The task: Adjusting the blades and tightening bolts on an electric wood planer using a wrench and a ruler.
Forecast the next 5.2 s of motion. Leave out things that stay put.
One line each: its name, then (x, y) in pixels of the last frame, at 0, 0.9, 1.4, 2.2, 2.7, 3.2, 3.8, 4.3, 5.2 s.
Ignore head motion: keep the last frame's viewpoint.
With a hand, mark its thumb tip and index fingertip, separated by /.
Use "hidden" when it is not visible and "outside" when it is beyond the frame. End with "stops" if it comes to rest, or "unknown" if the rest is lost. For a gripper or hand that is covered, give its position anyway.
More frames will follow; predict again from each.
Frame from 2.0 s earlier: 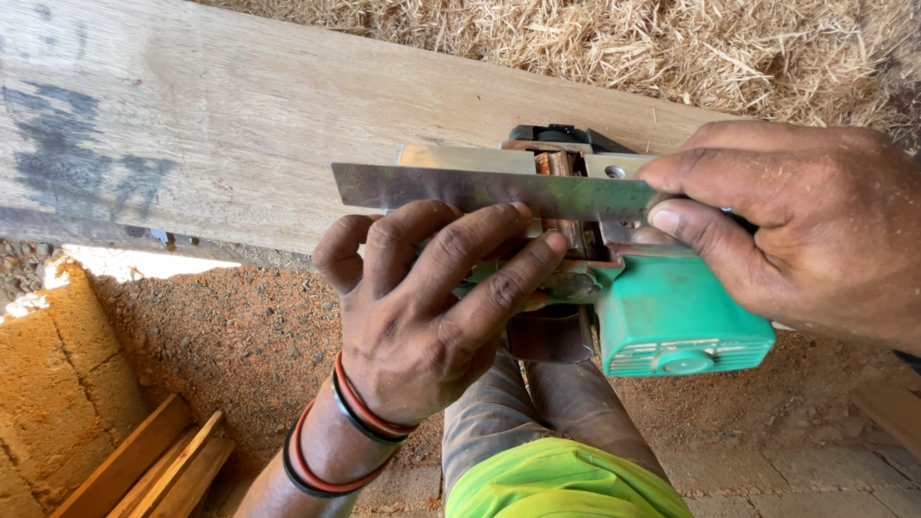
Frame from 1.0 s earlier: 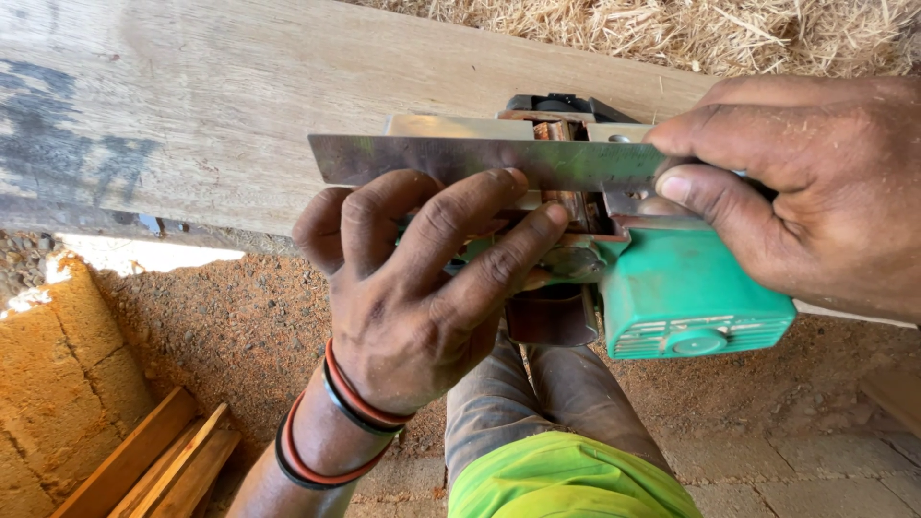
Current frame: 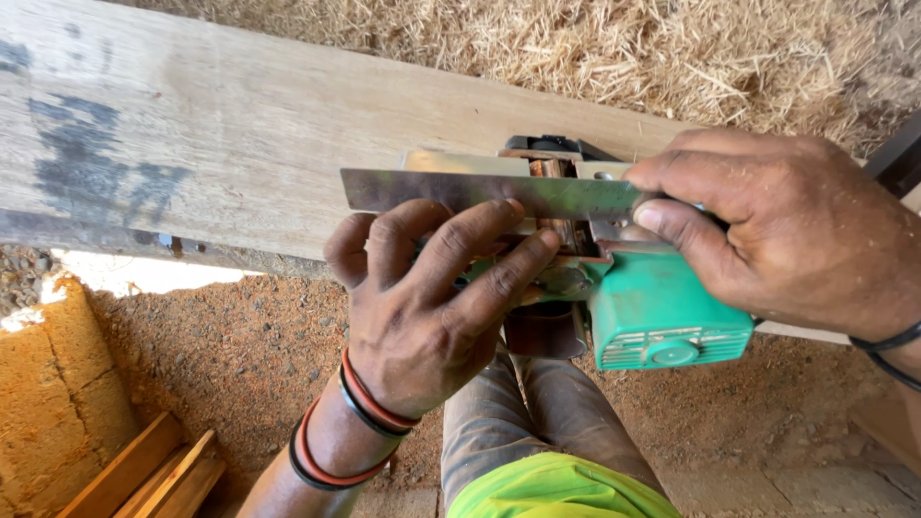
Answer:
right hand: (648, 219)/(636, 178) (660, 220)/(637, 177) (666, 227)/(634, 179) (669, 225)/(638, 179) (661, 226)/(636, 180) (652, 230)/(635, 188) (650, 227)/(639, 190) (648, 220)/(633, 178) (649, 217)/(640, 183)

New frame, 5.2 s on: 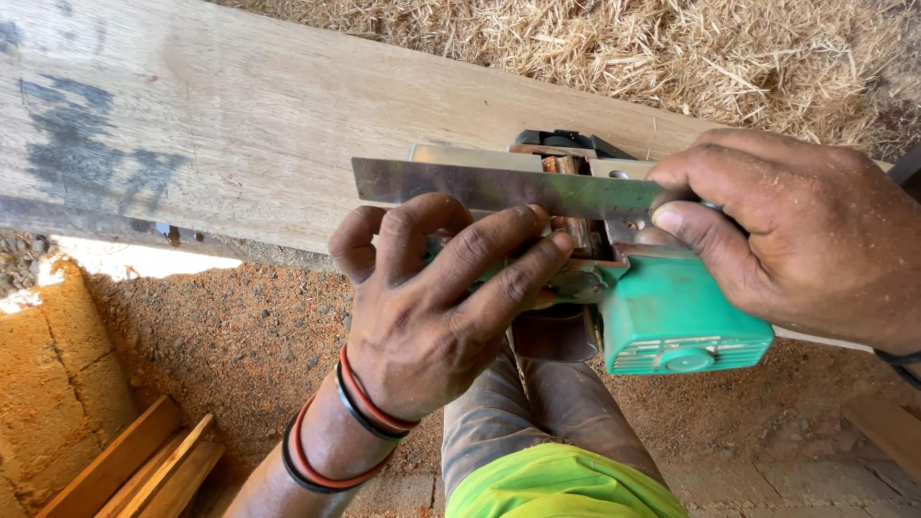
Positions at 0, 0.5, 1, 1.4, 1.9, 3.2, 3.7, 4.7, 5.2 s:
left hand: (528, 284)/(569, 224) (523, 289)/(566, 227) (517, 288)/(564, 229) (523, 290)/(569, 231) (523, 290)/(569, 232) (520, 294)/(569, 235) (523, 287)/(570, 237) (523, 285)/(555, 250) (522, 288)/(564, 239)

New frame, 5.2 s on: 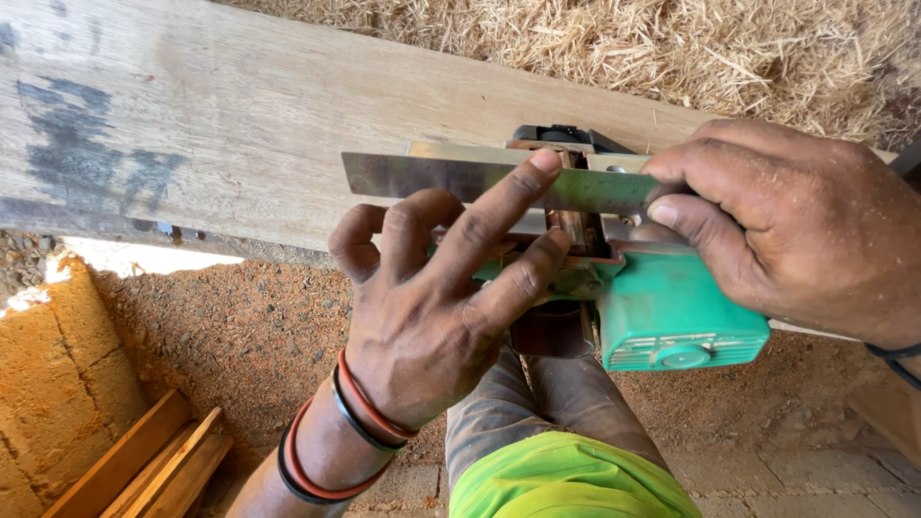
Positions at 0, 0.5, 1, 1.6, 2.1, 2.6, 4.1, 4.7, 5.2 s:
steel try square ruler with black handle: (590, 190) (599, 128) (592, 131) (590, 132) (595, 131) (595, 132) stops
right hand: (659, 210)/(653, 175) (647, 153)/(646, 118) (639, 159)/(640, 123) (640, 159)/(638, 125) (642, 159)/(644, 123) (643, 162)/(645, 127) stops

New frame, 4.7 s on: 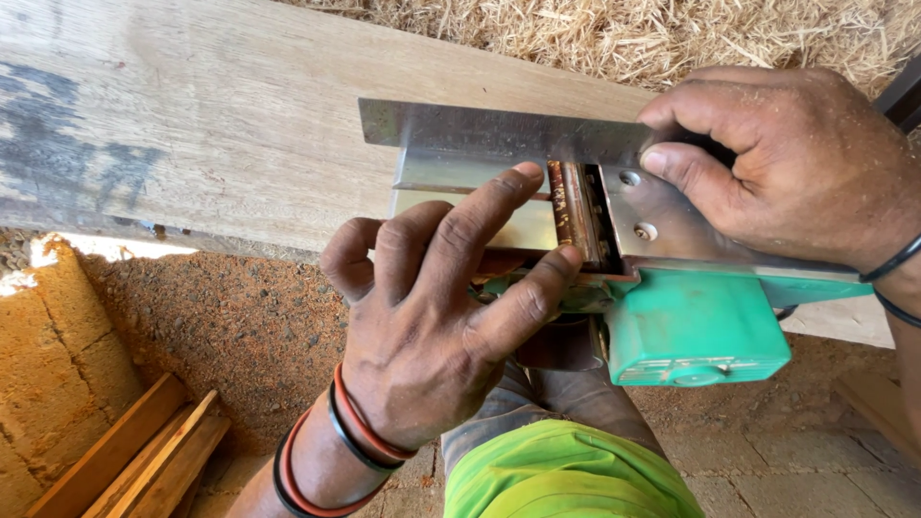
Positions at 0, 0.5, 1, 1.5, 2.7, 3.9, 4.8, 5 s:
steel try square ruler with black handle: (603, 142) (604, 144) (604, 146) (601, 145) (601, 136) (791, 29) stops
chrome Y-shaped socket wrench: hidden hidden hidden hidden hidden (907, 234) (919, 266) outside
left hand: (531, 301)/(575, 254) (531, 299)/(576, 255) (534, 302)/(578, 254) (532, 301)/(577, 257) (534, 298)/(578, 255) (580, 334)/(671, 255) (579, 356)/(675, 274) (563, 339)/(676, 268)
right hand: (650, 163)/(655, 127) (653, 166)/(654, 133) (653, 167)/(653, 134) (656, 169)/(655, 135) (662, 161)/(659, 131) outside outside/(904, 244) outside

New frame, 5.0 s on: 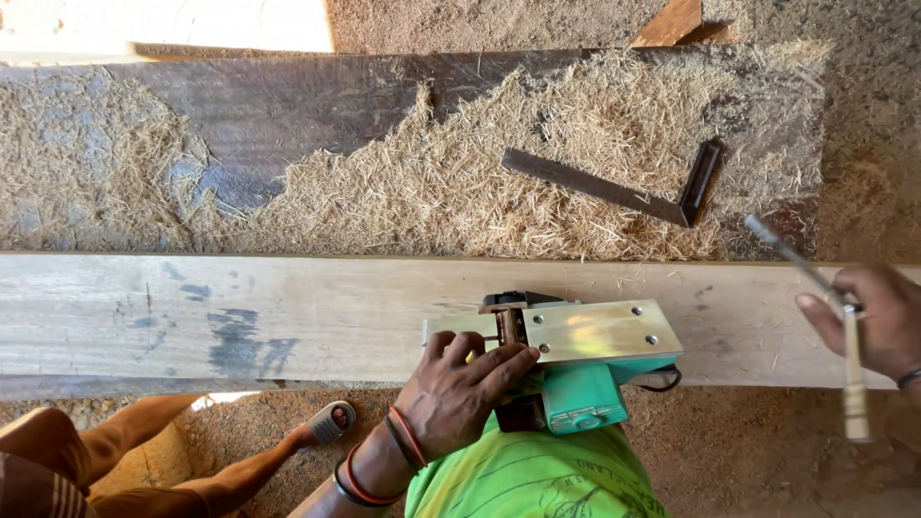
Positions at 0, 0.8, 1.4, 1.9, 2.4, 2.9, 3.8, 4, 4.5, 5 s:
chrome Y-shaped socket wrench: (849, 305) (624, 248) (612, 247) (607, 246) (603, 244) (602, 240) (617, 233) (616, 247) (603, 240) (597, 238)
left hand: (497, 390)/(535, 347) (497, 388)/(516, 351) stops
right hand: (801, 307)/(819, 299) (607, 272)/(600, 258) (600, 267)/(593, 260) (588, 264)/(589, 252) (579, 251)/(595, 258) (570, 241)/(604, 260) (629, 256)/(584, 249) (618, 267)/(572, 255) (602, 254)/(572, 250) (595, 260)/(583, 247)

